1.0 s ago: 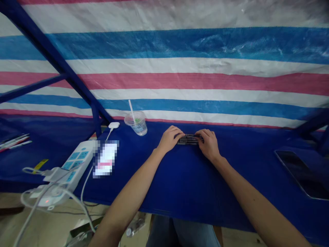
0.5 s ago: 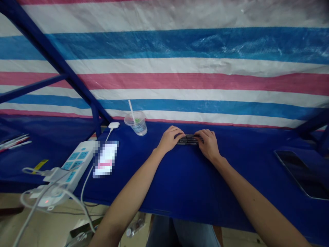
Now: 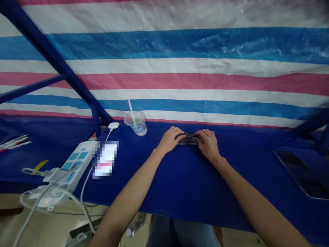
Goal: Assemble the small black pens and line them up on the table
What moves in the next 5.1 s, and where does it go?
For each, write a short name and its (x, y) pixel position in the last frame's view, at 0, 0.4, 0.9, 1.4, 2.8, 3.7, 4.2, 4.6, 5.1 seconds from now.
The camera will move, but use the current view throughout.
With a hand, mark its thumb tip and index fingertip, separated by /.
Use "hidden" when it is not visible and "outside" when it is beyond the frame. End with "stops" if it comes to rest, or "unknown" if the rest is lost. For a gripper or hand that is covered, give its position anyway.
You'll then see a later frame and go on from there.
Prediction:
left hand: (185, 135)/(185, 135) (185, 136)/(186, 134) (185, 135)/(185, 136) (185, 135)/(185, 136) (185, 135)/(186, 138) (181, 130)/(182, 131) (181, 132)/(183, 132) stops
right hand: (196, 136)/(194, 137) (195, 136)/(194, 137) (195, 137)/(194, 137) (196, 136)/(195, 137) (193, 137)/(192, 139) (208, 126)/(202, 129) (207, 129)/(204, 132) (200, 132)/(198, 131) (199, 133)/(197, 132)

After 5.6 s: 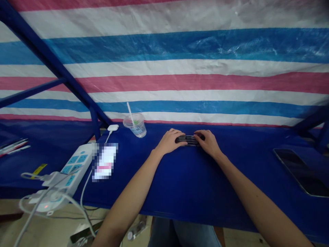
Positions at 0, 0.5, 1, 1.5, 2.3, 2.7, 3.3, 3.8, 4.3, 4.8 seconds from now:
black pen: (189, 136) (189, 137) (189, 137) (199, 128) (201, 132) (200, 132) (201, 129) (189, 135) stops
left hand: (187, 144)/(186, 136) (186, 141)/(186, 137) (185, 138)/(186, 136) (188, 147)/(187, 136) (187, 146)/(188, 137) (187, 146)/(188, 136) (187, 146)/(188, 136) (183, 135)/(183, 134) (184, 136)/(182, 141) (181, 134)/(182, 137)
right hand: (195, 135)/(194, 134) (191, 138)/(192, 137) (186, 150)/(187, 149) (205, 130)/(203, 131) (204, 134)/(205, 133) (205, 135)/(205, 133) (203, 132)/(203, 130) (195, 136)/(193, 134) (195, 137)/(191, 137) (194, 138)/(189, 135)

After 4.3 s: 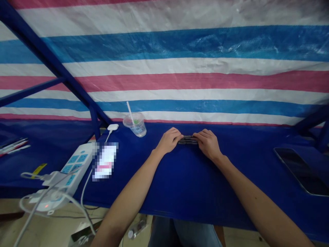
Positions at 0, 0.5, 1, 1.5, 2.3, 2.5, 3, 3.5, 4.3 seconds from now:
left hand: (184, 135)/(182, 140) (181, 133)/(182, 137) (182, 134)/(183, 137) (183, 135)/(184, 135) (183, 136)/(183, 135) (184, 136)/(184, 135) (184, 135)/(183, 137) (182, 134)/(182, 138) (177, 130)/(178, 130)
right hand: (195, 136)/(191, 136) (194, 137)/(189, 134) (193, 136)/(191, 135) (194, 136)/(191, 135) (194, 137)/(191, 136) (194, 137)/(191, 136) (194, 137)/(190, 136) (193, 137)/(191, 136) (202, 132)/(198, 131)

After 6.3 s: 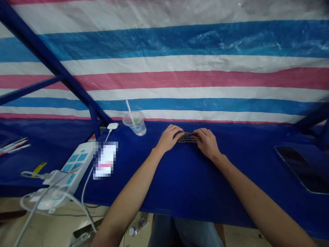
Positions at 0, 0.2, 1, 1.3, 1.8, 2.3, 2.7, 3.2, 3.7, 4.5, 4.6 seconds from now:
right hand: (193, 135)/(192, 135) (194, 135)/(192, 135) (194, 135)/(192, 135) (194, 135)/(193, 136) (194, 135)/(193, 136) (194, 136)/(191, 136) (193, 136)/(192, 137) (192, 136)/(192, 137) (212, 122)/(202, 129) (208, 123)/(204, 131) (209, 122)/(203, 131)

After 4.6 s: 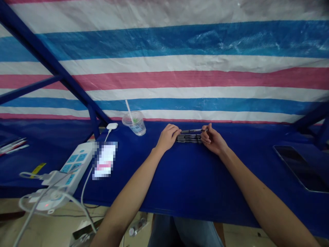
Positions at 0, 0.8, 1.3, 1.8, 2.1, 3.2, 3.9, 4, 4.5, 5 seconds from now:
left hand: (180, 130)/(181, 134) (181, 130)/(180, 131) (178, 131)/(179, 130) (183, 134)/(184, 131) (188, 146)/(188, 131) (186, 140)/(186, 134) (186, 138)/(187, 135) (186, 138)/(187, 136) (187, 143)/(188, 135) (187, 143)/(186, 138)
right hand: (208, 122)/(202, 131) (203, 126)/(199, 126) (199, 131)/(197, 131) (196, 133)/(194, 130) (188, 142)/(188, 132) (189, 141)/(187, 133) (190, 140)/(190, 137) (190, 140)/(189, 137) (188, 142)/(188, 136) (188, 142)/(190, 139)

